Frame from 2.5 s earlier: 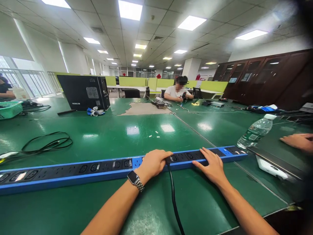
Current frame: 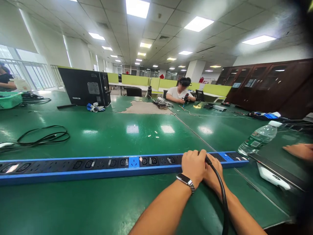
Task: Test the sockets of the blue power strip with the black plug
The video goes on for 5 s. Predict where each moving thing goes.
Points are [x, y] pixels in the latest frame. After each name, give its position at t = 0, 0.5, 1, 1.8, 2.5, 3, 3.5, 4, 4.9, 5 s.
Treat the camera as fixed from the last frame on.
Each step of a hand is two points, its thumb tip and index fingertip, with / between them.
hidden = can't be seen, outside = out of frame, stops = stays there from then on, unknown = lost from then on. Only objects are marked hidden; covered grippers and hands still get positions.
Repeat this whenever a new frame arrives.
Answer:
black plug with cord: [206, 158] [135, 159] [135, 162] [169, 159] [166, 162] [169, 165] [167, 136] [96, 165] [132, 150] [139, 157]
left hand: [206, 158]/[207, 154] [133, 159]/[140, 151] [134, 173]/[137, 151] [133, 174]/[131, 149] [153, 172]/[154, 155] [165, 161]/[169, 156] [165, 135]/[166, 127] [101, 164]/[106, 156] [98, 174]/[96, 148] [99, 175]/[96, 148]
right hand: [197, 165]/[197, 153] [190, 166]/[198, 153] [176, 168]/[182, 152] [162, 158]/[163, 154] [160, 164]/[164, 152] [168, 168]/[165, 155] unknown

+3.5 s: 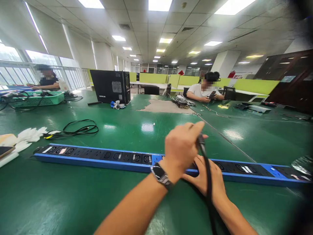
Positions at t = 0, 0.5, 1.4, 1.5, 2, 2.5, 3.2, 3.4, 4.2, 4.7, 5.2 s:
black plug with cord: [200, 138] [123, 158] [157, 149] [163, 156] [164, 158] [160, 162] [121, 154] [123, 157] [126, 158] [191, 159] [193, 164]
left hand: [198, 137]/[198, 128] [128, 158]/[131, 151] [124, 167]/[123, 143] [124, 167]/[123, 142] unknown

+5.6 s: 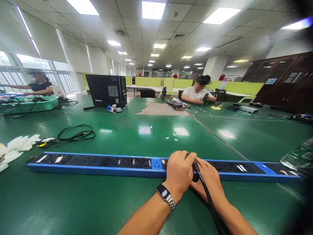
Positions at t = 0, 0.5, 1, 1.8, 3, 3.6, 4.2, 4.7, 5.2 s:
black plug with cord: [195, 164] [122, 160] [126, 161] [127, 162] [157, 162] [60, 153] [68, 159] [71, 160] [149, 149]
left hand: [188, 161]/[194, 155] [123, 162]/[127, 154] [122, 163]/[130, 152] [122, 164]/[132, 156] [141, 169]/[143, 153] [75, 150]/[73, 143] [75, 159]/[77, 152] [74, 170]/[72, 154] [77, 170]/[72, 153]
right hand: [186, 173]/[189, 158] [178, 173]/[185, 157] [127, 169]/[129, 154] [138, 164]/[141, 152] [155, 169]/[157, 153] [157, 173]/[165, 157] [156, 172]/[165, 157] [72, 168]/[81, 155] [140, 150]/[141, 144]

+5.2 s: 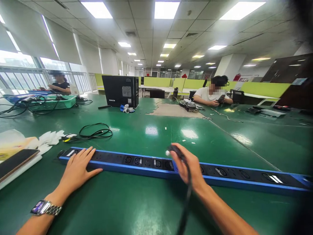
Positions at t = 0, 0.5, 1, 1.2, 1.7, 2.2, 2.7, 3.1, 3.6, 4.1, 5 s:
black plug with cord: [175, 151] [180, 165] [156, 155] [145, 160] [147, 161] [147, 161] [170, 144] [180, 165] [148, 153] [91, 154] [95, 155]
left hand: [100, 166]/[95, 149] [156, 168]/[158, 153] [164, 156]/[162, 146] [149, 162]/[151, 153] [149, 162]/[154, 157] [146, 170]/[147, 147] [145, 172]/[146, 148] [164, 172]/[165, 156] [152, 156]/[151, 148] [97, 158]/[97, 148] [98, 161]/[99, 146]
right hand: [166, 151]/[165, 145] [180, 172]/[179, 156] [180, 177]/[186, 159] [180, 176]/[186, 159] [171, 175]/[175, 158] [156, 170]/[159, 155] [168, 150]/[168, 143] [178, 169]/[175, 161] [181, 175]/[185, 157] [164, 171]/[168, 157] [96, 163]/[102, 150]

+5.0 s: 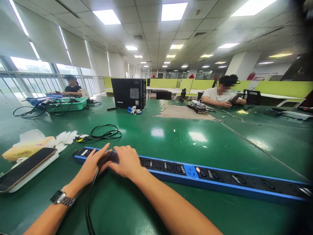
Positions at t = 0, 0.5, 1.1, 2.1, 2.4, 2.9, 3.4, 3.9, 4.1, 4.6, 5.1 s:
black plug with cord: [108, 157] [128, 139] [197, 168] [193, 174] [189, 172] [229, 169] [235, 176] [229, 177] [234, 180] [228, 180] [200, 157]
left hand: [110, 162]/[111, 147] [112, 166]/[110, 150] [120, 165]/[120, 151] [195, 173]/[201, 168] [192, 172]/[198, 168] [222, 167]/[234, 147] [193, 171]/[197, 156] [212, 182]/[212, 170] [235, 186]/[234, 173] [226, 178]/[229, 176] [202, 156]/[213, 151]
right hand: [108, 164]/[114, 151] [124, 142]/[126, 131] [191, 168]/[188, 162] [205, 178]/[207, 163] [208, 175]/[208, 165] [230, 178]/[230, 157] [232, 179]/[227, 170] [225, 181]/[221, 169] [235, 186]/[235, 168] [234, 186]/[231, 172] [238, 183]/[237, 172]

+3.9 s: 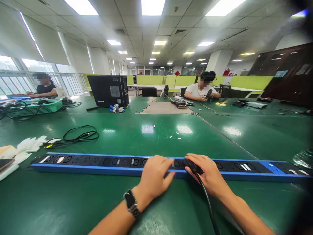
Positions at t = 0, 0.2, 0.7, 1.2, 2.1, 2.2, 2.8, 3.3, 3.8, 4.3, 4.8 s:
black plug with cord: [191, 164] [194, 167] [189, 168] [161, 151] [157, 154] [171, 149] [189, 166] [191, 165] [149, 161] [169, 148] [183, 161]
left hand: [173, 172]/[174, 161] [193, 172]/[193, 161] [187, 166]/[190, 164] [161, 149]/[170, 144] [148, 171]/[150, 150] [150, 171]/[150, 150] [185, 170]/[190, 160] [186, 161]/[191, 156] [145, 163]/[151, 156] [144, 171]/[143, 151] [145, 168]/[146, 156]
right hand: [187, 169]/[185, 159] [194, 172]/[195, 156] [193, 172]/[191, 161] [195, 169]/[195, 159] [154, 156]/[154, 149] [166, 153]/[167, 146] [188, 171]/[188, 156] [188, 171]/[189, 158] [170, 168]/[168, 157] [165, 152]/[165, 144] [178, 162]/[177, 157]

